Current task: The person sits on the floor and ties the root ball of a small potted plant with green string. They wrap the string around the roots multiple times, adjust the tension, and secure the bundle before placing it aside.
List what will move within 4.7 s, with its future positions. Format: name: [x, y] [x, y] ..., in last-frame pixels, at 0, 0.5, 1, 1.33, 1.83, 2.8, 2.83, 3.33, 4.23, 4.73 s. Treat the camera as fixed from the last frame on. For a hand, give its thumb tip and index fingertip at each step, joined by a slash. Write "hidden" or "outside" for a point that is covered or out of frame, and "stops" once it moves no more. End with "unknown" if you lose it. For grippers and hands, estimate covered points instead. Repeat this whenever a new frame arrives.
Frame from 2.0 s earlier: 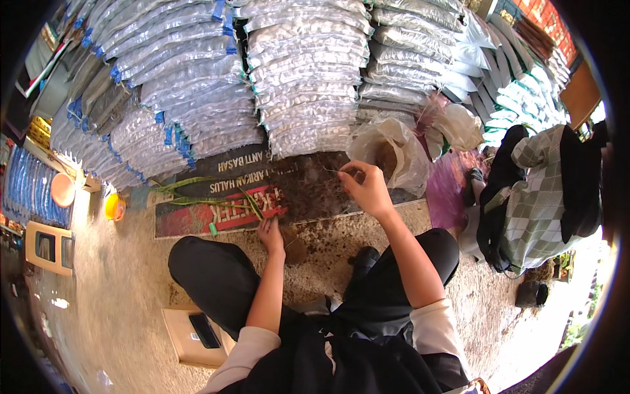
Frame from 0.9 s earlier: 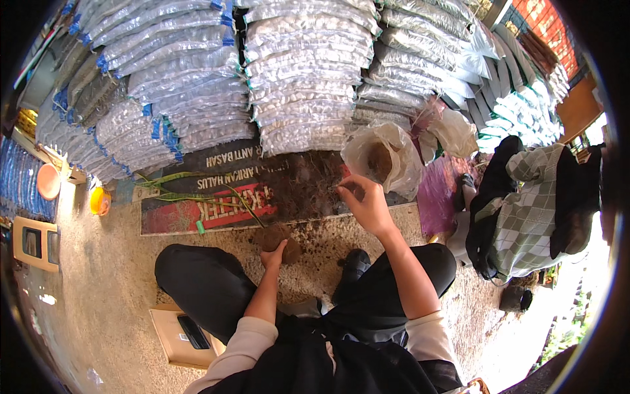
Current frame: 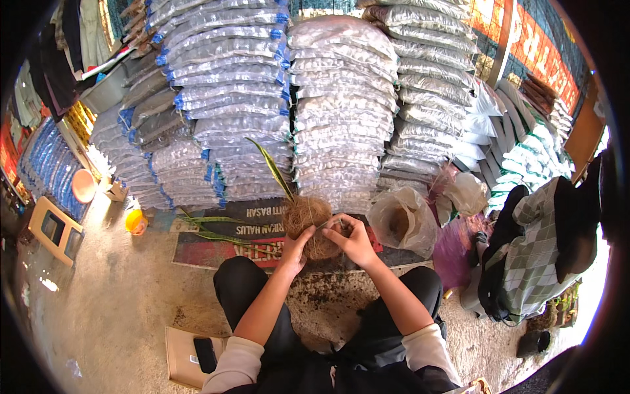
snake plant with coir-wrapped root ball: [308, 221] [317, 218] [325, 222] [334, 231] [342, 239] [304, 242] [303, 239] [302, 230] [326, 234] [327, 233]
thin green string: [323, 228] [329, 230] [340, 227] [347, 224] [355, 221] [337, 249] [337, 247] [348, 242] [340, 244] [341, 242]
left hand: [312, 225]/[305, 219] [325, 226]/[321, 218] [338, 236]/[332, 220] [347, 248]/[339, 226] [348, 261]/[342, 237] [300, 240]/[304, 242] [299, 238]/[302, 240] [305, 228]/[295, 229] [339, 243]/[332, 234] [339, 244]/[332, 233]
right hand: [325, 230]/[327, 228] [334, 231]/[337, 224] [346, 227]/[347, 220] [353, 222]/[355, 216] [360, 219]/[362, 217] [354, 252]/[364, 239] [354, 252]/[363, 238] [361, 247]/[357, 245] [346, 249]/[342, 231] [348, 244]/[344, 226]

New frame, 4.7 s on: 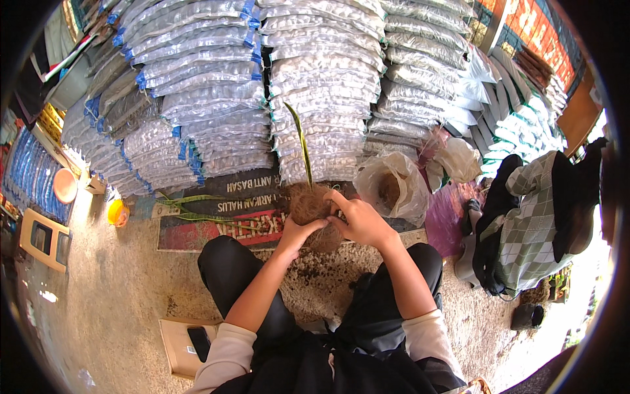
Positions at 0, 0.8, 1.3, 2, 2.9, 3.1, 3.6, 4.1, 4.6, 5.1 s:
snake plant with coir-wrapped root ball: [311, 207] [317, 210] [320, 214] [325, 220] [323, 226] [321, 223] [320, 220] [310, 214] [283, 195] [280, 193]
thin green string: [327, 218] [328, 219] [338, 214] [337, 209] [335, 208] [335, 206] [329, 207] [321, 204] [295, 231] [300, 237]
left hand: [325, 219]/[317, 206] [323, 221]/[317, 209] [329, 228]/[319, 212] [325, 233]/[325, 219] [323, 235]/[324, 226] [322, 233]/[324, 227] [320, 234]/[321, 221] [310, 224]/[308, 208] [285, 199]/[281, 192] [292, 197]/[271, 189]
right hand: [335, 220]/[330, 200] [336, 221]/[331, 202] [349, 210]/[348, 193] [346, 196]/[347, 190] [348, 190]/[350, 187] [348, 190]/[350, 185] [338, 195]/[340, 195] [329, 203]/[327, 202] [304, 241]/[303, 243] [315, 248]/[312, 244]

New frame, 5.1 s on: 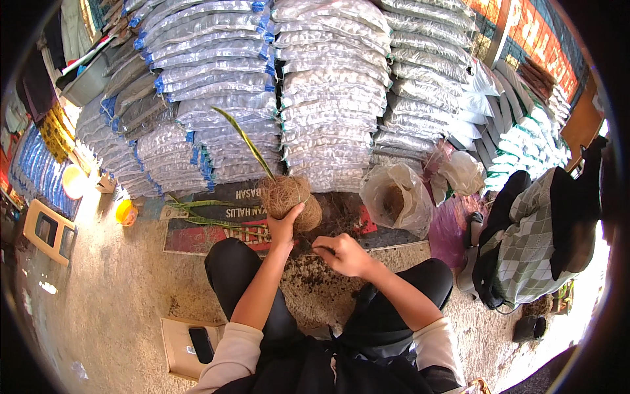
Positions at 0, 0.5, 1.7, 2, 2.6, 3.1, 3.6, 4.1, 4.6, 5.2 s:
snake plant with coir-wrapped root ball: [288, 200] [306, 206] [287, 206] [286, 207] [284, 207] [278, 205] [272, 205] [276, 205] stops
thin green string: [306, 240] [335, 220] [301, 229] [299, 230] [300, 232] [300, 230] [319, 229] [314, 235] [297, 230] [297, 228]
left hand: [299, 204]/[280, 196] [313, 211]/[299, 201] [285, 204]/[292, 201] [285, 205]/[289, 203] [287, 205]/[286, 203] [277, 202]/[283, 200] [271, 201]/[272, 198] [269, 199]/[280, 195] stops
right hand: [320, 251]/[318, 248] [348, 222]/[345, 220] [305, 233]/[308, 225] [304, 233]/[308, 224] [305, 234]/[310, 225] [310, 231]/[312, 224] [343, 216]/[339, 220] [322, 238]/[326, 233] [303, 232]/[308, 226] [303, 230]/[308, 224]

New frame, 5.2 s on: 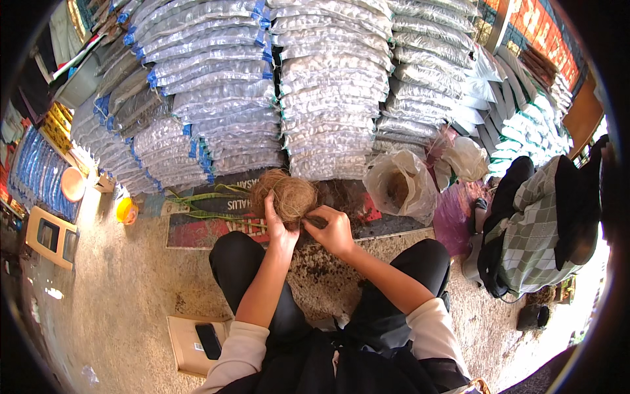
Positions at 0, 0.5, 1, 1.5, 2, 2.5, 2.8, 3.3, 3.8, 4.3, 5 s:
snake plant with coir-wrapped root ball: [282, 195] [286, 197] [284, 198] [282, 196] [274, 195] [266, 187] [268, 187] [270, 189] [272, 191] [299, 198] [309, 207]
thin green string: [301, 220] [304, 219] [308, 220] [310, 216] [314, 227] [317, 228] [317, 236] [318, 237] [325, 237] [303, 195] [306, 185]
left hand: [269, 192]/[285, 186] [272, 192]/[288, 186] [271, 192]/[286, 186] [272, 191]/[285, 186] [269, 189]/[276, 185] [265, 186]/[265, 185] [270, 187]/[266, 186] [270, 187]/[265, 187] [273, 188]/[263, 188] [301, 200]/[290, 194] [305, 209]/[301, 204]
right hand: [307, 222]/[312, 215] [309, 220]/[314, 213] [314, 222]/[319, 214] [320, 217]/[322, 208] [329, 234]/[328, 229] [342, 241]/[338, 237] [341, 251]/[335, 246] [345, 255]/[339, 250] [362, 252]/[356, 246] [314, 181]/[314, 176] [307, 137]/[310, 133]

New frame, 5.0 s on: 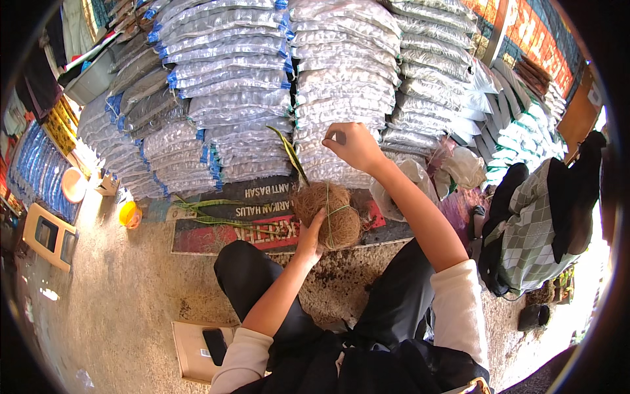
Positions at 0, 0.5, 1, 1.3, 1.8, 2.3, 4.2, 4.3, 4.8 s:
snake plant with coir-wrapped root ball: [324, 211] [331, 213] [334, 216] [337, 217] [336, 215] [307, 203] [299, 197] [299, 197] [289, 194]
thin green string: [327, 187] [334, 189] [343, 194] [344, 195] [340, 202] [316, 206] [318, 207] [317, 207] [318, 219]
left hand: [322, 212]/[315, 209] [338, 220]/[328, 208] [341, 228]/[334, 209] [341, 232]/[335, 211] [339, 228]/[332, 211] [312, 205]/[304, 197] [317, 206]/[300, 196] [317, 206]/[300, 196] [297, 193]/[281, 187]
right hand: [328, 143]/[331, 140] [334, 138]/[335, 135] [350, 150]/[352, 148] [352, 157]/[355, 154] [346, 191]/[347, 184] [329, 231]/[326, 225] [333, 225]/[329, 219] [333, 222]/[329, 216] [339, 229]/[340, 225]

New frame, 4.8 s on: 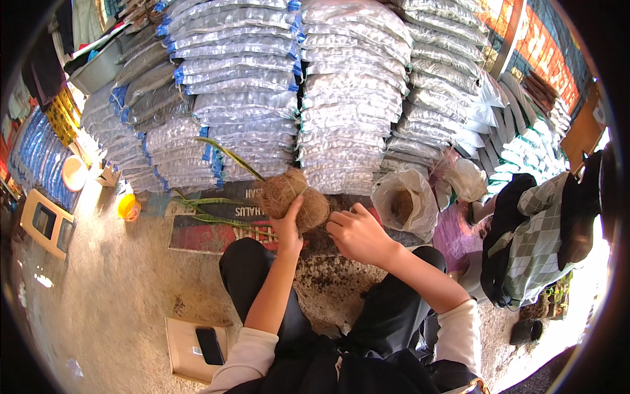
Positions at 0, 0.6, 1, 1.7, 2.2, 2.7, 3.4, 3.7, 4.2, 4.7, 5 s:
snake plant with coir-wrapped root ball: [289, 198] [278, 198] [276, 199] [228, 204] [263, 205] [267, 201] [283, 200] [288, 199] [291, 201] [299, 200] [305, 204]
thin green string: [318, 226] [330, 227] [306, 234] [347, 224] [296, 235] [297, 241] [305, 226] [303, 216] [307, 210] [312, 208] [315, 215]
left hand: [298, 198]/[281, 191] [281, 197]/[271, 193] [282, 196]/[268, 192] [230, 200]/[227, 198] [265, 202]/[264, 197] [272, 199]/[261, 195] [293, 202]/[274, 193] [299, 205]/[286, 195] [301, 204]/[284, 198] [311, 213]/[296, 199] [321, 221]/[307, 202]
right hand: [338, 236]/[340, 233] [371, 201]/[379, 186] [315, 241]/[313, 244] [458, 219]/[462, 212] [308, 239]/[310, 211] [309, 246]/[305, 244] [312, 229]/[311, 224] [310, 219]/[306, 213] [314, 208]/[313, 205] [318, 206]/[318, 206] [322, 213]/[320, 211]

